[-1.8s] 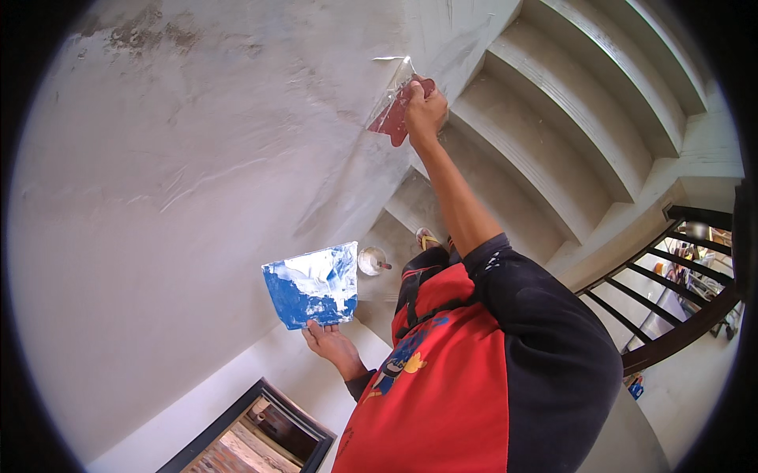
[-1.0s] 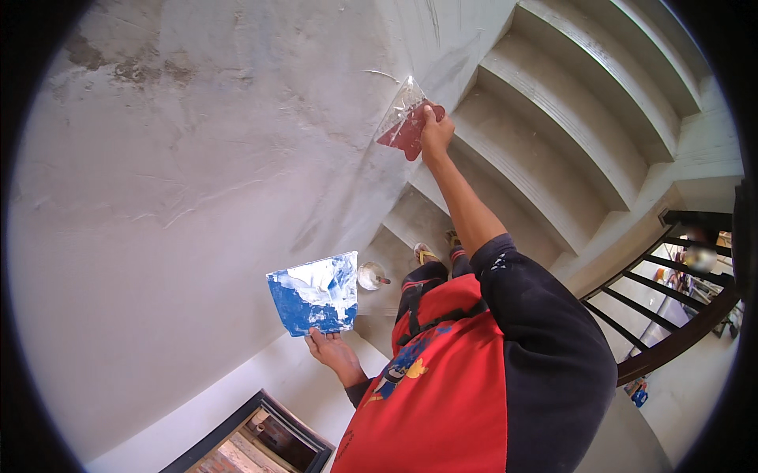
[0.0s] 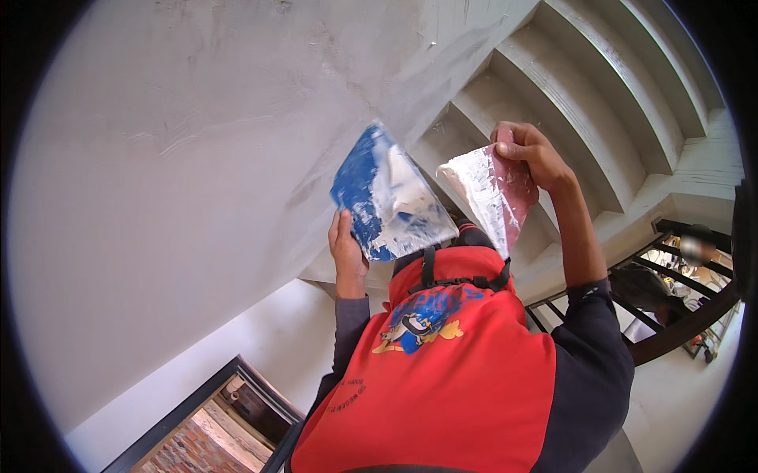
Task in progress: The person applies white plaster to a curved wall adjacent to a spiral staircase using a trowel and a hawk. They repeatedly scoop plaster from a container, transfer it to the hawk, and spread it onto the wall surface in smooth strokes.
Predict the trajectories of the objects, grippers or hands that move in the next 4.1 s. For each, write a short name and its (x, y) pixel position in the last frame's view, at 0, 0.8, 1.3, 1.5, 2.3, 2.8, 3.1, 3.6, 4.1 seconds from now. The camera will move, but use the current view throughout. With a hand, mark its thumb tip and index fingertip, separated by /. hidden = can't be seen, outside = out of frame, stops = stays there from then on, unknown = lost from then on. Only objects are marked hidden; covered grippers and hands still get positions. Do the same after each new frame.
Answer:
red plastic plaster scraper: (493, 189) (512, 152) (491, 165) (507, 124) (497, 95) (451, 65) (447, 57) (467, 75) (494, 134)
blue plastic plaster hawk: (386, 199) (407, 193) (381, 168) (383, 170) (372, 184) (355, 214) (352, 211) (373, 190) (402, 170)
left hand: (344, 212)/(354, 202) (362, 196)/(375, 187) (344, 190)/(364, 176) (338, 191)/(356, 179) (328, 201)/(340, 186) (328, 233)/(334, 218) (327, 228)/(334, 215) (332, 207)/(341, 198) (354, 189)/(367, 178)
right hand: (491, 145)/(496, 150) (516, 125)/(524, 123) (520, 184)/(533, 180) (544, 142)/(550, 136) (517, 78)/(515, 82) (465, 56)/(467, 54) (460, 49)/(463, 43) (482, 71)/(480, 61) (538, 186)/(511, 169)

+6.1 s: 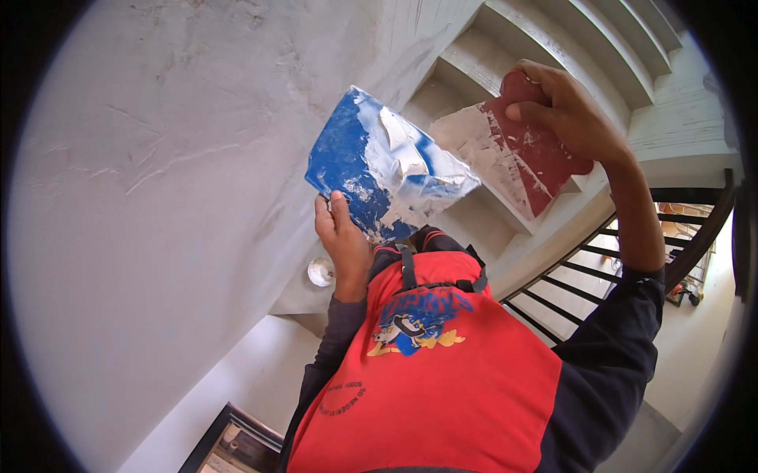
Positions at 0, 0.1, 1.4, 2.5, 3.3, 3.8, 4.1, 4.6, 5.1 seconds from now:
red plastic plaster scraper: (512, 147) (509, 141) (503, 104) (462, 157) (455, 88) (443, 175) (449, 111) (433, 155) (459, 196)
blue plastic plaster hawk: (385, 166) (387, 168) (386, 174) (384, 196) (389, 186) (375, 176) (383, 178) (383, 187) (372, 175)
left hand: (334, 191)/(347, 190) (333, 190)/(347, 186) (332, 188)/(346, 181) (350, 192)/(368, 189) (335, 185)/(346, 177) (332, 186)/(338, 178) (333, 185)/(340, 177) (336, 188)/(345, 184) (333, 183)/(339, 183)
right hand: (515, 109)/(514, 88) (516, 101)/(513, 83) (538, 87)/(526, 84) (457, 122)/(441, 128) (468, 76)/(444, 51) (467, 160)/(441, 151) (462, 104)/(444, 83) (448, 150)/(431, 139) (464, 184)/(455, 169)

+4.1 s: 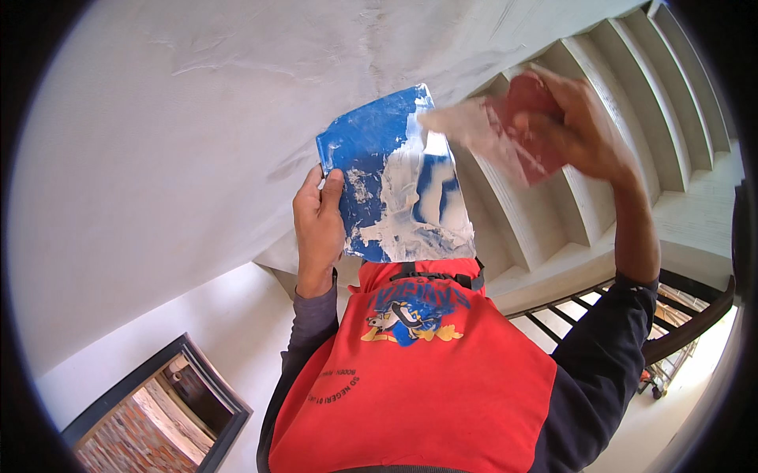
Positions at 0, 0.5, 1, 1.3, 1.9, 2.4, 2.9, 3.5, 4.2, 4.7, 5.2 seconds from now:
red plastic plaster scraper: (503, 130) (464, 174) (475, 239) (490, 216) (502, 176) (505, 160) (610, 119) (616, 64) (608, 65) (572, 114) (616, 105)
blue plastic plaster hawk: (397, 177) (394, 186) (386, 168) (366, 166) (362, 172) (348, 163) (348, 169) (344, 171) (341, 175) (346, 177) (349, 175)
left hand: (335, 168)/(348, 159) (340, 170)/(352, 167) (337, 163)/(347, 164) (322, 161)/(334, 157) (321, 167)/(334, 157) (313, 163)/(328, 158) (317, 175)/(336, 169) (314, 177)/(334, 172) (310, 178)/(327, 173) (313, 176)/(330, 172) (315, 170)/(332, 165)
right hand: (523, 129)/(509, 93) (484, 175)/(468, 153) (487, 228)/(484, 203) (524, 198)/(516, 189) (532, 188)/(526, 175) (524, 179)/(523, 166) (609, 135)/(614, 130) (586, 64)/(610, 62) (620, 72)/(612, 64) (599, 132)/(596, 127) (643, 121)/(636, 115)

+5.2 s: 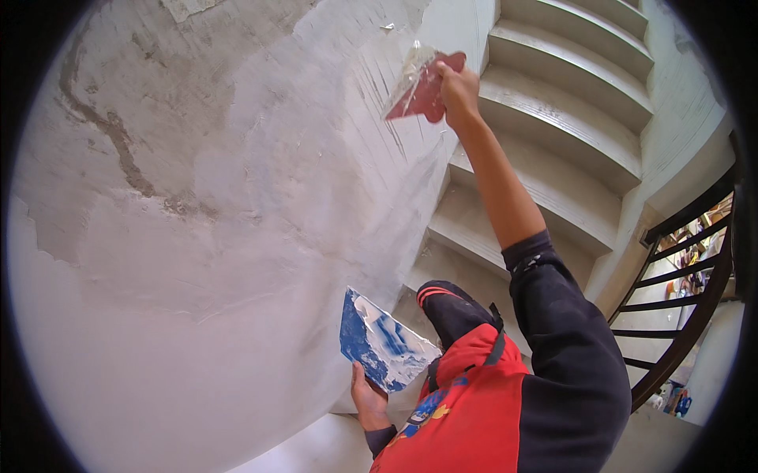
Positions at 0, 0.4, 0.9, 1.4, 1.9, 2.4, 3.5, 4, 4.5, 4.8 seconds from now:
red plastic plaster scraper: (423, 86) (386, 85) (399, 109) (356, 109) (364, 99) (376, 96) (398, 73) (365, 90) (343, 83) (333, 93)
blue plastic plaster hawk: (383, 343) (376, 351) (379, 348) (372, 355) stops
left hand: (356, 362)/(365, 349) (350, 376)/(360, 363) (356, 376)/(369, 360) (358, 381)/(369, 364) (362, 379)/(371, 362) (359, 382)/(369, 364) (363, 375)/(374, 359) (363, 374)/(375, 359) (368, 379)/(379, 362) (364, 380)/(375, 363)
right hand: (438, 65)/(433, 70) (391, 68)/(393, 77) (406, 110)/(404, 108) (353, 130)/(357, 110) (365, 113)/(365, 97) (374, 107)/(374, 94) (395, 88)/(395, 76) (373, 114)/(372, 93) (348, 107)/(345, 82) (348, 120)/(346, 99)

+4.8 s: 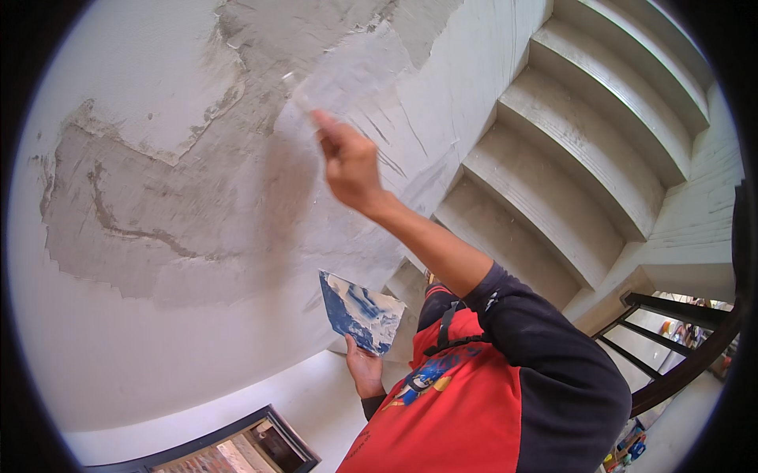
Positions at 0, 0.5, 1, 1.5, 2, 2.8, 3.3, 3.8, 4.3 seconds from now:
red plastic plaster scraper: (306, 104) (266, 155) (431, 103) (273, 124) (413, 205) (408, 76) (426, 88) (427, 78) (432, 185)
blue plastic plaster hawk: (359, 313) (361, 315) (362, 313) (364, 310) (364, 309) (355, 316) (360, 312) (364, 304) (376, 287)
left hand: (345, 335)/(357, 320) (350, 337)/(360, 321) (347, 337)/(358, 322) (349, 335)/(357, 319) (346, 336)/(354, 321) (342, 338)/(353, 322) (341, 333)/(354, 320) (336, 331)/(342, 316) (330, 307)/(340, 293)
right hand: (325, 136)/(321, 111) (273, 179)/(264, 152) (434, 98)/(434, 87) (292, 141)/(280, 127) (419, 186)/(415, 183) (401, 92)/(405, 76) (435, 73)/(435, 75) (421, 91)/(423, 83) (440, 165)/(429, 149)

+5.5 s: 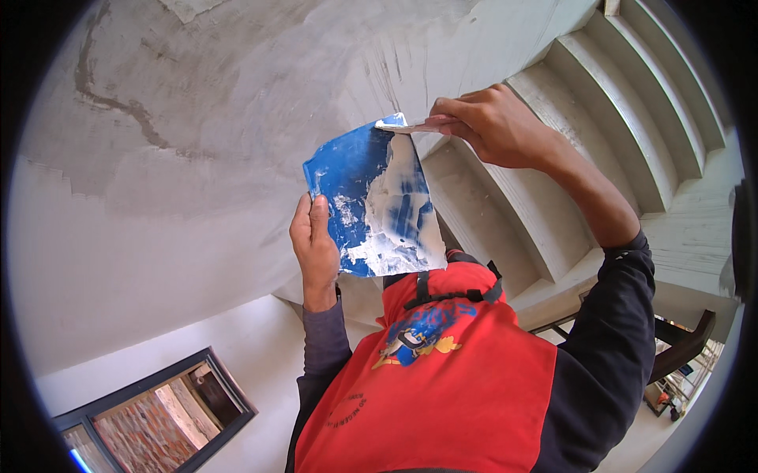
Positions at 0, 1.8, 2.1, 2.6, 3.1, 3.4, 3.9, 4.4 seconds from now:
red plastic plaster scraper: (420, 125) (498, 153) (453, 132) (421, 169) (423, 215) (411, 218) (389, 237) (409, 253)
blue plastic plaster hawk: (375, 201) (373, 200) (372, 216) (365, 216) (351, 210) stops
left hand: (319, 193)/(335, 204) (330, 205)/(351, 200) (360, 220)/(378, 223) (353, 227)/(370, 236) (342, 235)/(364, 236) (346, 222)/(353, 210) (367, 237)/(356, 216) (350, 233)/(367, 234)
right hand: (450, 127)/(441, 122) (531, 126)/(520, 125) (485, 104)/(477, 104) (455, 141)/(453, 140) (458, 196)/(453, 190) (445, 199)/(442, 196) (425, 231)/(420, 220) (443, 230)/(436, 224)

